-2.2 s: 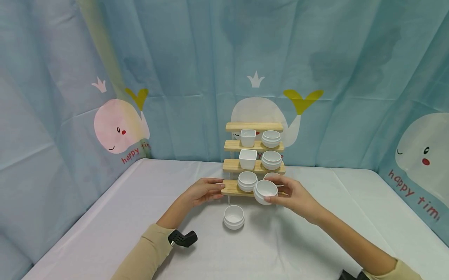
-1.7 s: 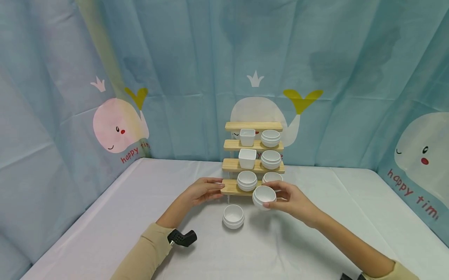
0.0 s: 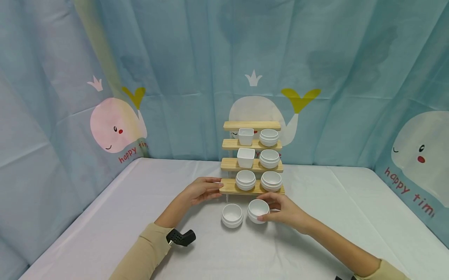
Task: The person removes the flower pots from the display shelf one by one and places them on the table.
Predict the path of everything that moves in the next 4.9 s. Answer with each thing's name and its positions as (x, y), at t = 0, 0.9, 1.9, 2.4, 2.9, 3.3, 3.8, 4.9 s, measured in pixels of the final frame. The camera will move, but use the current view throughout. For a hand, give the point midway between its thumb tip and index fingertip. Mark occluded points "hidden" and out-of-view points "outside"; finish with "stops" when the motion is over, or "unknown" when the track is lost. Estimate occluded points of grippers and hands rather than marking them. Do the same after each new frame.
right hand: (253, 210) (253, 217) (253, 217) (256, 215) (259, 210) (260, 206) (262, 200) (267, 187)

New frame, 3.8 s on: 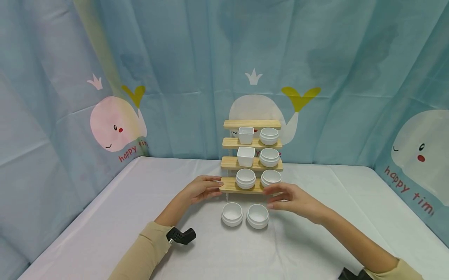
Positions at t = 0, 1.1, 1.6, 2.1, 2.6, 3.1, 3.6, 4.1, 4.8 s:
right hand: (262, 199) (267, 185) (267, 178) (265, 167) (262, 157) (259, 147) (255, 140) (250, 135) (247, 131)

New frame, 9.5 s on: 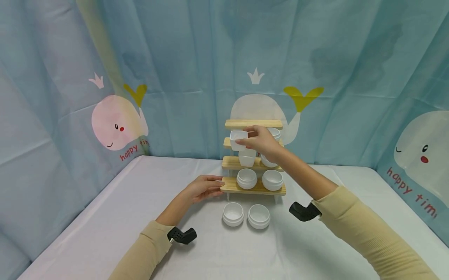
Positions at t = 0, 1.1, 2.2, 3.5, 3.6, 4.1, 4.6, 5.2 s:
square white flower pot: (239, 140) (247, 148) (258, 159) (273, 176) (274, 177) (280, 183) (282, 190) (284, 198)
right hand: (236, 135) (245, 142) (255, 154) (270, 171) (272, 173) (277, 180) (279, 186) (281, 195)

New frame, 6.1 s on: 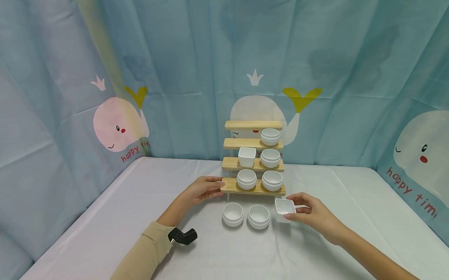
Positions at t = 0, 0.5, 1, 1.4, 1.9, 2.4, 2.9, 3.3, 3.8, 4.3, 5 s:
square white flower pot: (285, 210) (285, 214) (284, 218) stops
right hand: (282, 209) (283, 214) (283, 218) (283, 219) (283, 220) (284, 216) (287, 210) (291, 204) (292, 197) (290, 185) (288, 171)

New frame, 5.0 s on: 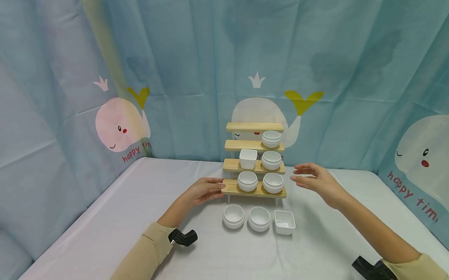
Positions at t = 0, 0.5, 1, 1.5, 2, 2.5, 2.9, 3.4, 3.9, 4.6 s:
right hand: (289, 173) (289, 165) (287, 156) (285, 149) (283, 143) (278, 138) (274, 136) (271, 136) stops

